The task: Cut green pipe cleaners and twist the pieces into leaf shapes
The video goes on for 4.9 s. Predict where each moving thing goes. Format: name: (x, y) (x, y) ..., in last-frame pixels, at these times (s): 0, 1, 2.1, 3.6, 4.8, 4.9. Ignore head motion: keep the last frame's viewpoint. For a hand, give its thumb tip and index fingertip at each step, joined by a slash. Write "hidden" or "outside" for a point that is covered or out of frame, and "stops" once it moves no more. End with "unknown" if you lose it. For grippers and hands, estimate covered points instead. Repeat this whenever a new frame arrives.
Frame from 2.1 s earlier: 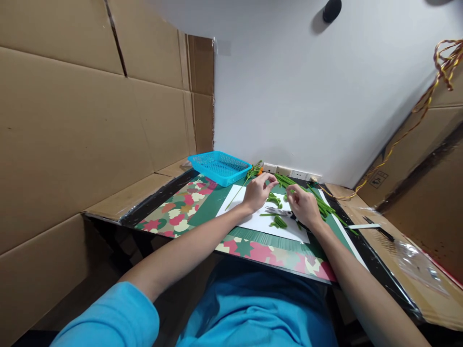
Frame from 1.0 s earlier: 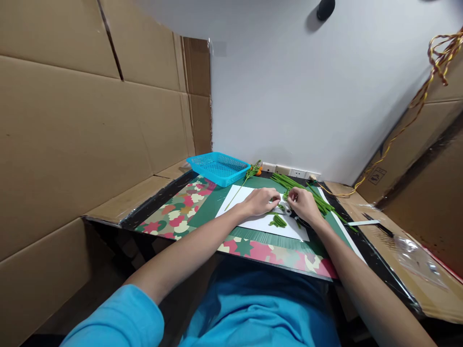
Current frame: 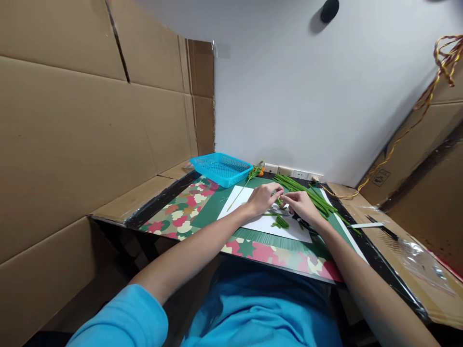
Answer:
left hand: (283, 192)/(284, 193) (283, 191)/(284, 191) (282, 188)/(280, 189) stops
right hand: (280, 196)/(281, 205) (287, 194)/(285, 199) stops

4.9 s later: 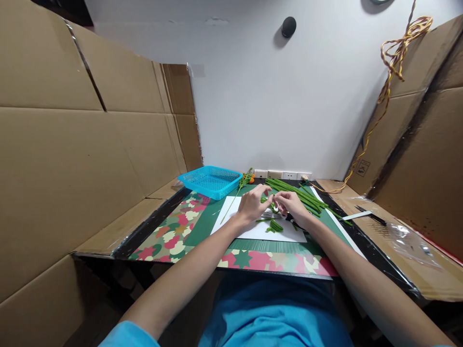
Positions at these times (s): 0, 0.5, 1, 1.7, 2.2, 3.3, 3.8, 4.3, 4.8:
long green pipe cleaner: hidden hidden hidden hidden hidden hidden (292, 197) (270, 198) (269, 192)
left hand: (271, 195)/(271, 192) (270, 194)/(269, 195) (264, 192)/(266, 195) (256, 198)/(259, 199) (261, 202)/(265, 201) (259, 199)/(263, 200) (264, 190)/(265, 188) (260, 184)/(257, 189) (259, 187)/(256, 192)
right hand: (273, 197)/(274, 202) (276, 192)/(276, 197) (280, 199)/(277, 200) (294, 198)/(291, 200) (283, 208)/(285, 210) (298, 198)/(299, 201) (286, 195)/(285, 197) (279, 198)/(275, 196) (282, 187)/(277, 188)

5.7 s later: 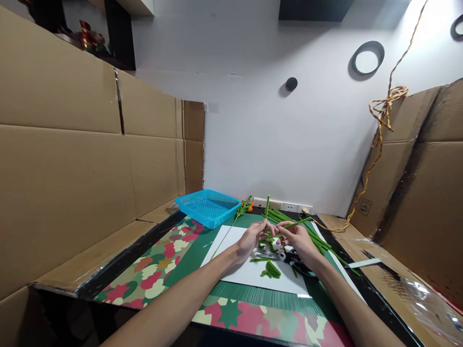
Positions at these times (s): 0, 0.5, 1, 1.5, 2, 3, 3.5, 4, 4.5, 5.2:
long green pipe cleaner: (269, 231) (266, 231) (267, 232) (277, 221) (278, 221) (275, 222) (273, 223) (273, 224) (278, 224) (280, 229)
left hand: (267, 217)/(272, 235) (261, 213)/(266, 229) (263, 214)/(264, 233) (270, 221)/(265, 238) (269, 220)/(267, 237) (268, 222)/(270, 236) (268, 222)/(268, 235) (267, 223)/(267, 236) (274, 221)/(273, 233) (277, 230)/(276, 239)
right hand: (278, 226)/(277, 228) (280, 221)/(280, 225) (287, 218)/(285, 222) (283, 218)/(281, 223) (286, 216)/(285, 219) (284, 216)/(283, 220) (280, 216)/(277, 219) (280, 217)/(277, 223) (285, 217)/(282, 221) (285, 222)/(284, 227)

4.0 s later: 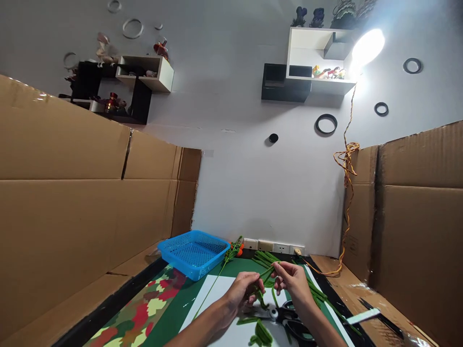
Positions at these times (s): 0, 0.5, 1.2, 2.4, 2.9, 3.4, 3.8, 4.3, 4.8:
long green pipe cleaner: (267, 273) (273, 273) (275, 279) (272, 280) stops
left hand: (261, 272)/(262, 289) (269, 269)/(268, 285) (271, 280)/(272, 293) (269, 280)/(263, 292) (269, 278)/(267, 291) (270, 276)/(267, 284) (273, 275)/(272, 281) (270, 271)/(272, 279) (269, 266)/(272, 282)
right hand: (273, 264)/(272, 272) (279, 265)/(277, 268) (279, 270)/(279, 277) (276, 270)/(280, 284) (275, 272)/(279, 287) (272, 275)/(281, 294) (274, 272)/(286, 297) (276, 273)/(284, 291) (274, 271)/(277, 283)

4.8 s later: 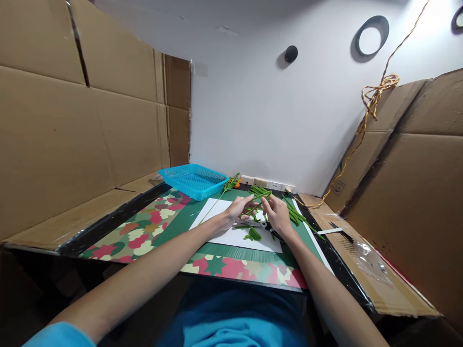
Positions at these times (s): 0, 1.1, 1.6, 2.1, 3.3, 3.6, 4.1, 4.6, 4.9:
left hand: (258, 195)/(258, 206) (262, 201)/(258, 213) (261, 203)/(257, 215) (261, 204)/(257, 217) (262, 204)/(256, 217) (263, 206)/(254, 217) (264, 207)/(252, 216) (264, 204)/(254, 218) (263, 205)/(249, 215)
right hand: (262, 198)/(263, 207) (261, 201)/(258, 213) (260, 202)/(260, 217) (261, 202)/(262, 220) (262, 202)/(264, 220) (264, 202)/(263, 220) (263, 203)/(263, 221) (264, 199)/(264, 218) (267, 197)/(266, 217)

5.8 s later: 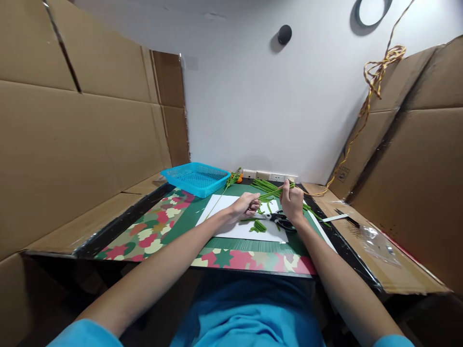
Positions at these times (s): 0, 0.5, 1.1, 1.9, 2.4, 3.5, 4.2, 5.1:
left hand: (265, 193)/(254, 202) (267, 196)/(261, 198) (269, 210)/(265, 209) (266, 209)/(260, 215) stops

